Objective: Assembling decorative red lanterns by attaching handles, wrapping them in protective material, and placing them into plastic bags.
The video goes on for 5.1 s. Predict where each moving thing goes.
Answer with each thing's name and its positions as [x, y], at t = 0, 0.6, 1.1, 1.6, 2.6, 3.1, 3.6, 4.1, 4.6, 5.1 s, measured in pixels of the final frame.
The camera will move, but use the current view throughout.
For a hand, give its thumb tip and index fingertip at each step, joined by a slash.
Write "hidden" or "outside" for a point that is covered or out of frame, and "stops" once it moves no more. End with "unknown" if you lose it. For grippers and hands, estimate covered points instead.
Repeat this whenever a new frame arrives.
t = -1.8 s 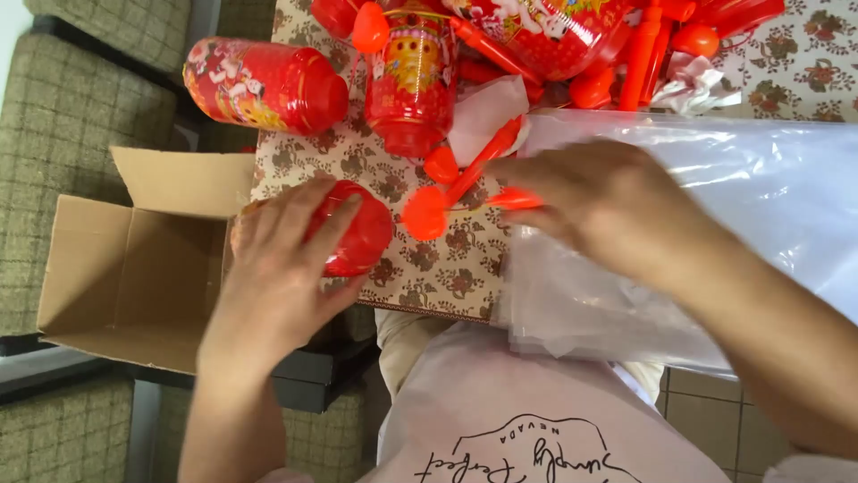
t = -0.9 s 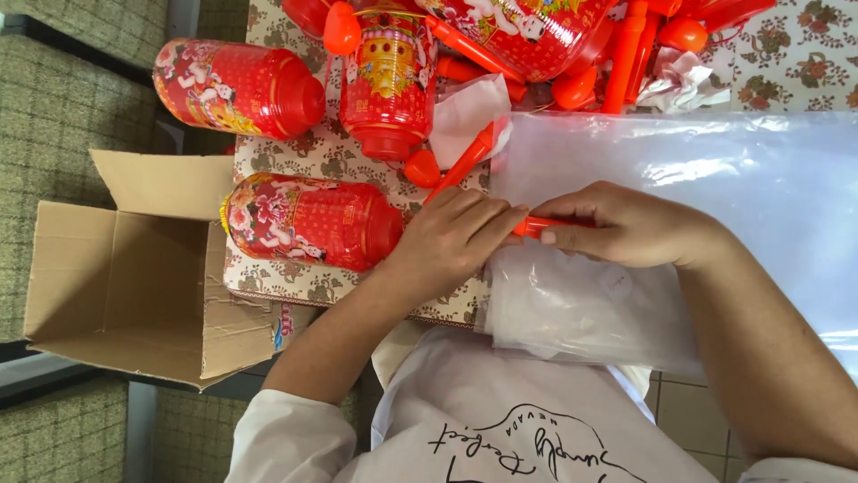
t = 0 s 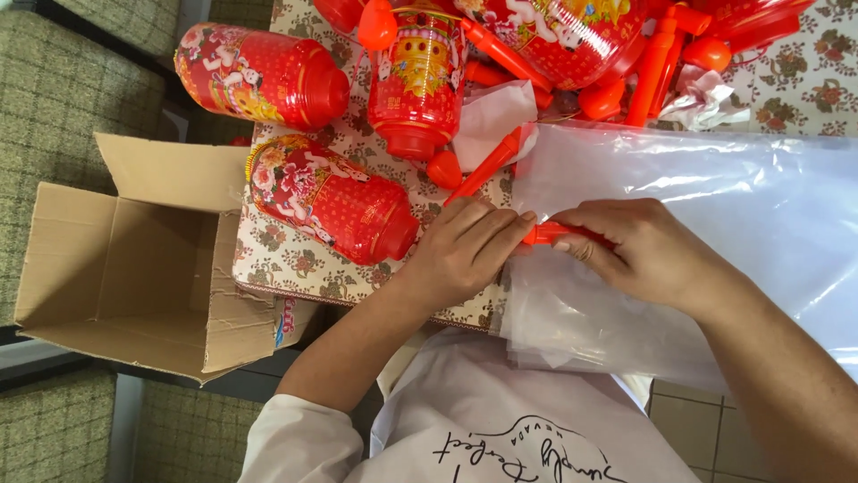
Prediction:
red handle tube: [563, 235] [566, 232] [559, 231] [551, 234] [538, 234] [573, 222] [559, 217] stops
left hand: [534, 245]/[531, 216] [532, 236]/[529, 217] [537, 243]/[530, 216] [528, 236]/[530, 224] [520, 236]/[518, 224] [523, 236]/[518, 217] [522, 233]/[524, 208] [515, 228]/[518, 209] [514, 236]/[520, 226] [525, 234]/[526, 211]
right hand: [556, 247]/[547, 231] [548, 257]/[547, 207] [553, 234]/[551, 215] [545, 239]/[546, 223] [533, 234]/[535, 222] [544, 224]/[544, 223] [551, 214]/[552, 210] [552, 220]/[551, 204] [554, 223]/[552, 205] [546, 224]/[549, 211]

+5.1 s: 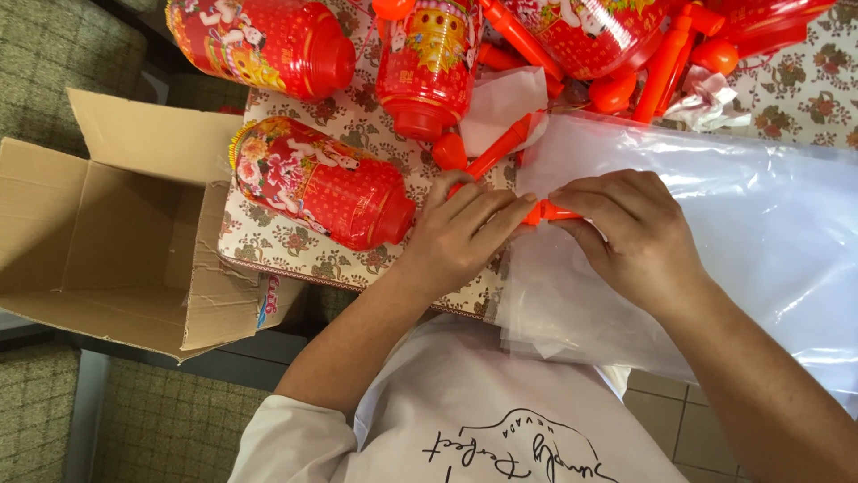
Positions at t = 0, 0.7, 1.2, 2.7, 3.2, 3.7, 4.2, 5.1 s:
red handle tube: [566, 211] [570, 213] [552, 222] [575, 231] [569, 231] [570, 232] [582, 221] [579, 221]
left hand: [532, 220]/[536, 196] [529, 220]/[532, 201] [539, 229]/[533, 201] [530, 230]/[528, 217] [532, 226]/[532, 221] [531, 233]/[535, 226] [507, 219]/[507, 219] [488, 223]/[514, 216]
right hand: [553, 212]/[557, 199] [564, 211]/[562, 200] [552, 225]/[560, 217] [560, 237]/[569, 218] [567, 233]/[572, 223] [567, 238]/[571, 224] [583, 228]/[582, 212] [574, 231]/[576, 207]

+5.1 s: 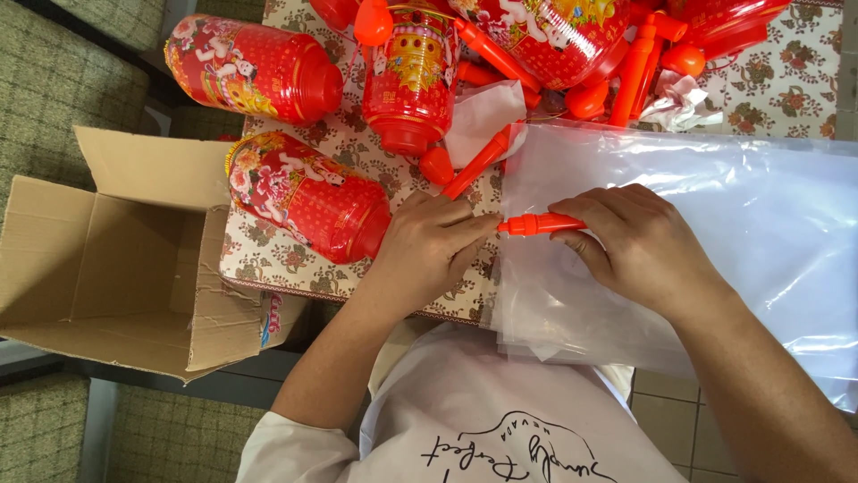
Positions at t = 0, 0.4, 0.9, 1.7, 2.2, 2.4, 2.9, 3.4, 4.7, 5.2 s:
red handle tube: [560, 223] [561, 220] [560, 225] [552, 225] [550, 231] [549, 229] [547, 231] [550, 227] [548, 244] [555, 270]
left hand: [473, 229]/[497, 220] [484, 230]/[498, 217] [492, 231]/[495, 225] [481, 220]/[511, 211] [490, 228]/[515, 212] [497, 230]/[516, 212] [504, 233]/[512, 213] [505, 231]/[516, 210] [505, 236]/[515, 211] [507, 243]/[510, 223]
right hand: [557, 232]/[557, 209] [554, 229]/[557, 207] [554, 234]/[553, 214] [544, 237]/[547, 208] [548, 231]/[552, 217] [540, 234]/[547, 212] [541, 236]/[547, 218] [547, 224]/[546, 206] [543, 236]/[542, 230] [515, 252]/[514, 224]

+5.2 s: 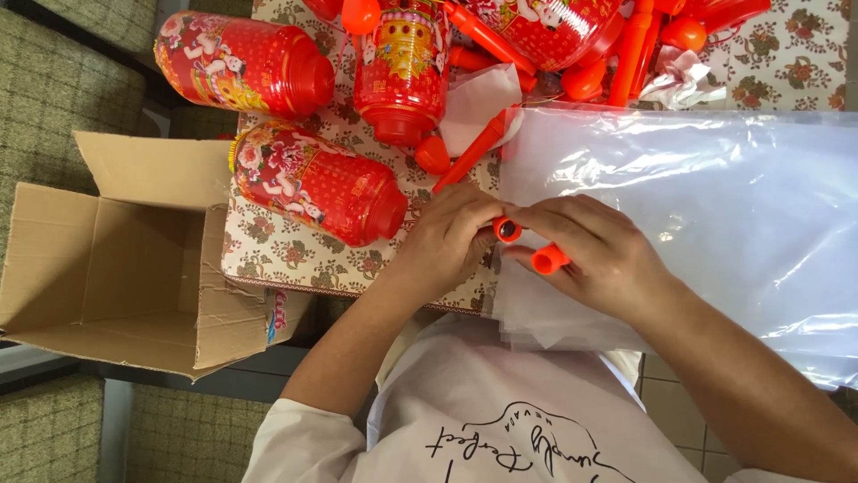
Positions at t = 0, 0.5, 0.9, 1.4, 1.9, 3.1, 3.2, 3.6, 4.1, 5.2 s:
red handle tube: [552, 258] [550, 264] [551, 265] [541, 288] [549, 295] [547, 223] [537, 227] [540, 223] [561, 202] [501, 183]
left hand: [504, 232]/[507, 211] [506, 229]/[508, 221] [503, 228]/[511, 220] [501, 230]/[509, 218] [504, 238]/[501, 217] [485, 234]/[473, 227] [491, 236]/[478, 227] [497, 233]/[492, 227] [500, 236]/[502, 206] [510, 195]/[504, 178]
right hand: [512, 240]/[508, 212] [501, 243]/[503, 218] [501, 242]/[510, 219] [518, 230]/[506, 238] [517, 237]/[507, 242] [555, 234]/[534, 183] [536, 244]/[527, 201] [533, 238]/[543, 213] [548, 214]/[543, 189] [560, 95]/[568, 82]

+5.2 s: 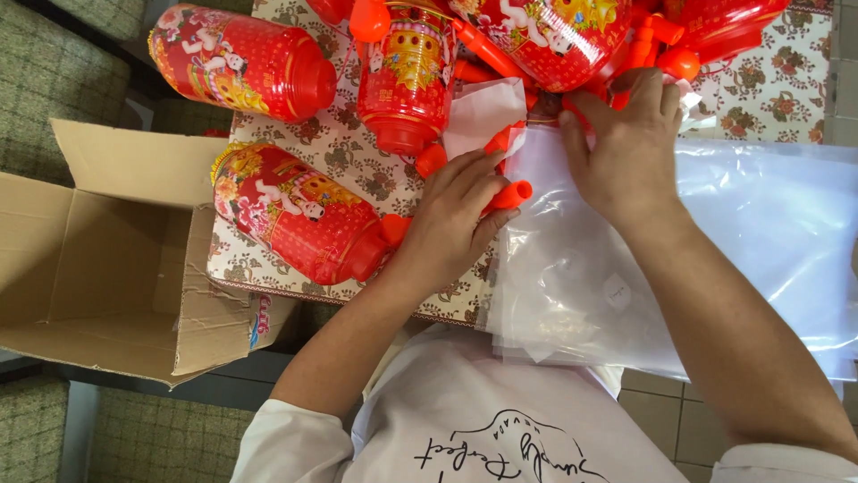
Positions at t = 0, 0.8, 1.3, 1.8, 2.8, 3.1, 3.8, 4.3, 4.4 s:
red handle tube: [507, 197] [507, 195] [510, 194] [508, 193] [509, 214] [511, 239] [477, 227] stops
red lantern handle stick: [500, 142] [500, 142] [500, 142] [500, 142] [500, 142] [500, 142] [500, 142] [455, 161] [452, 151]
small button battery: hidden hidden hidden [545, 100] [526, 242] hidden hidden hidden hidden
left hand: [516, 209]/[509, 192] [515, 208]/[509, 188] [518, 205]/[511, 184] [518, 206]/[509, 185] [523, 210]/[527, 188] [515, 233]/[519, 223] [487, 234]/[488, 207] stops
right hand: [566, 113]/[573, 101] [541, 113]/[561, 110] [541, 114]/[555, 104] [547, 112]/[562, 98] [525, 228]/[524, 218] [517, 243]/[505, 245] [549, 163]/[551, 140] [498, 150]/[487, 132] [500, 142]/[487, 127]

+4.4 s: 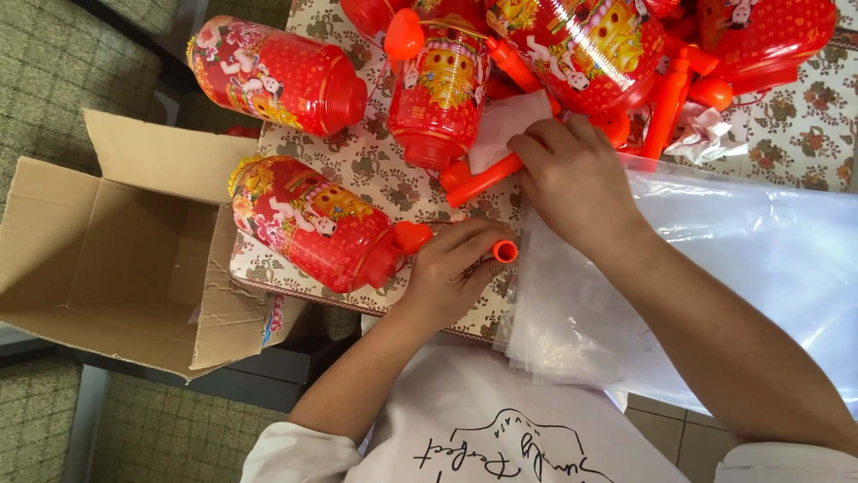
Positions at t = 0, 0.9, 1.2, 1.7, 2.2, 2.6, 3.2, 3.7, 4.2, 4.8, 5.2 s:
red handle tube: [503, 251] [506, 255] [514, 252] [511, 247] [442, 233] [500, 258] [489, 242] stops
red lantern handle stick: [491, 176] [506, 188] [506, 188] [506, 188] [506, 188] [495, 194] [538, 160] [631, 107] [523, 192] stops
white tissue sheet: [507, 127] [514, 144] [514, 144] [514, 144] [514, 144] [514, 144] [529, 123] [566, 97] [517, 141] stops
stack of clear plastic bags: [694, 288] [694, 288] [704, 290] [704, 307] [690, 296] [695, 295] [695, 295] [695, 295] [695, 295] [697, 315] [692, 321]
left hand: [514, 256]/[516, 231] [509, 256]/[515, 239] [516, 255]/[521, 240] [515, 252]/[518, 237] [450, 246]/[447, 205] [501, 271]/[507, 254] [497, 253]/[498, 228] [497, 256]/[496, 230] [497, 253]/[495, 228] stops
right hand: [530, 161]/[518, 146] [611, 179]/[610, 166] [584, 231]/[613, 151] [637, 250]/[599, 251] [619, 217]/[598, 208] [511, 194]/[505, 143] [558, 162]/[559, 134] [590, 133]/[605, 143] [618, 190]/[624, 161] [614, 268]/[636, 212] [633, 274]/[640, 236]

